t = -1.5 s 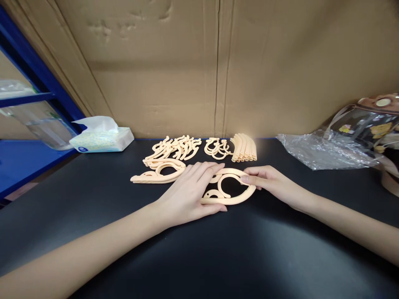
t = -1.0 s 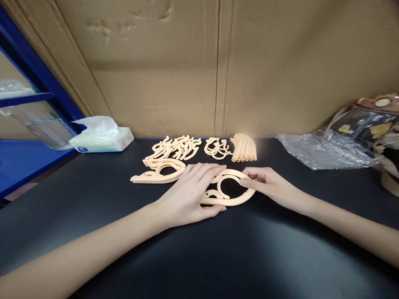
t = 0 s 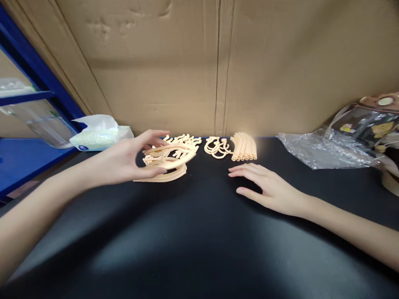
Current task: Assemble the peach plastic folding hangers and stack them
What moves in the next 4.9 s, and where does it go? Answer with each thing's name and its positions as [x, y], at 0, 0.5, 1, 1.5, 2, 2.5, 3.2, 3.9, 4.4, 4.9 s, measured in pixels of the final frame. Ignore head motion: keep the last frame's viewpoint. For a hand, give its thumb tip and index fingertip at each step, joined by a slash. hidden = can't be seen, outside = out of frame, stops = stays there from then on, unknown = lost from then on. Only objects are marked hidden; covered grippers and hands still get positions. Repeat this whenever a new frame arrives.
assembled peach folding hanger: [167, 156] [158, 164] [160, 167] stops
left hand: [168, 167]/[170, 136] [155, 171]/[157, 152] [158, 173]/[163, 154] [161, 174]/[164, 154] [161, 176]/[164, 154] [149, 179]/[153, 152] [151, 178]/[154, 154] [154, 178]/[156, 152] [159, 180]/[166, 152] [161, 178]/[167, 152]

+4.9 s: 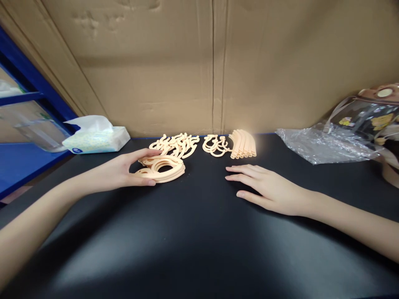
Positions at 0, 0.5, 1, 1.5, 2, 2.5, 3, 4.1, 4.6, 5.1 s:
left hand: [158, 180]/[163, 152] [156, 181]/[163, 152] [156, 180]/[161, 151] [157, 180]/[162, 151] [158, 179]/[162, 151] [157, 181]/[163, 151] [151, 185]/[158, 146] [142, 178]/[150, 147] [141, 177]/[148, 146] [139, 178]/[146, 146]

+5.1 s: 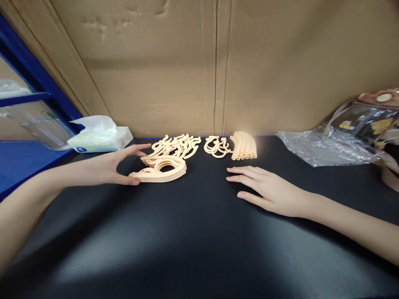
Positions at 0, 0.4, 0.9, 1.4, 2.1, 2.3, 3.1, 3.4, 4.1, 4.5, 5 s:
left hand: [142, 177]/[149, 146] [142, 178]/[148, 146] [141, 179]/[148, 147] [143, 178]/[150, 146] [172, 171]/[173, 138] [205, 194]/[209, 166] [224, 190]/[224, 171] stops

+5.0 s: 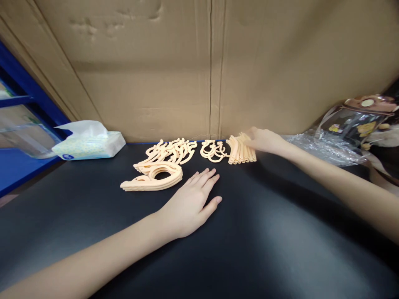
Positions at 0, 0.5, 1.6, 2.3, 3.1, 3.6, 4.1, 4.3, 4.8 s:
curved peach hanger arm: [248, 146] hidden [231, 201] stops
curved peach hanger arm: [250, 145] hidden [231, 196] [227, 196] stops
peach hanger connector piece: hidden hidden hidden hidden [149, 155] [149, 155] [150, 153] [151, 151] [145, 144]
left hand: [220, 198]/[219, 177] [219, 195]/[214, 165] [221, 204]/[217, 201] [201, 164]/[195, 168] [157, 155]/[148, 155] [159, 154]/[154, 153] [160, 156]/[154, 154] [159, 155]/[152, 152] [151, 150]/[144, 143]

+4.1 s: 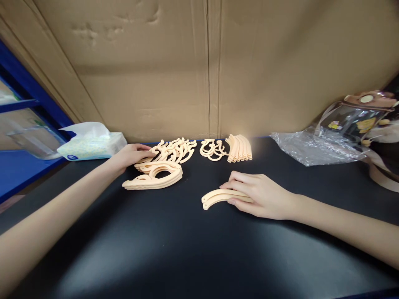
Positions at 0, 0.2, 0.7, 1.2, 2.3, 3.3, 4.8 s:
peach hanger connector piece: [150, 153] [151, 150] [146, 144] [173, 134] [211, 179] [211, 177] [210, 175]
left hand: [160, 155]/[155, 153] [159, 155]/[152, 151] [151, 149]/[145, 143] [177, 142]/[169, 132] [207, 184]/[212, 181] [208, 184]/[214, 182] [201, 183]/[211, 178]
right hand: [231, 201]/[222, 193] [231, 201]/[222, 193] [231, 201]/[222, 193] [231, 202]/[221, 193] [231, 186]/[225, 185] [231, 184]/[221, 180] [233, 175]/[223, 178]

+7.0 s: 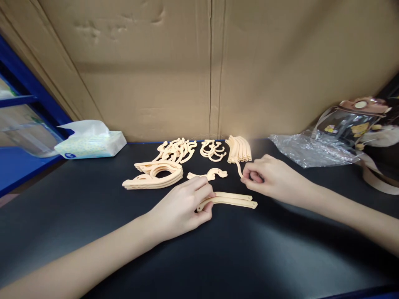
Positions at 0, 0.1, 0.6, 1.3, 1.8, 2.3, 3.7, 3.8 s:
curved peach hanger arm: [226, 201] [227, 202] [228, 202] [231, 204] [231, 204] [233, 209] [187, 186] [187, 187]
curved peach hanger arm: [224, 195] [225, 196] [226, 196] [228, 198] [228, 198] [227, 199] [229, 202] [229, 202]
peach hanger hook: [241, 172] [242, 174] [243, 175] [247, 179] [246, 178] [247, 179] [241, 171] [239, 171]
left hand: [209, 201]/[214, 203] [209, 202]/[213, 203] [212, 202]/[216, 201] [217, 205]/[220, 204] [211, 204]/[207, 206] [215, 213]/[209, 212] [210, 186]/[208, 194] [212, 189]/[207, 196]
right hand: [248, 178]/[251, 184] [249, 182]/[252, 188] [246, 181]/[254, 187] [244, 169]/[252, 177] [246, 169]/[243, 164] [248, 170]/[237, 170] [238, 179]/[241, 183] [236, 179]/[237, 179]

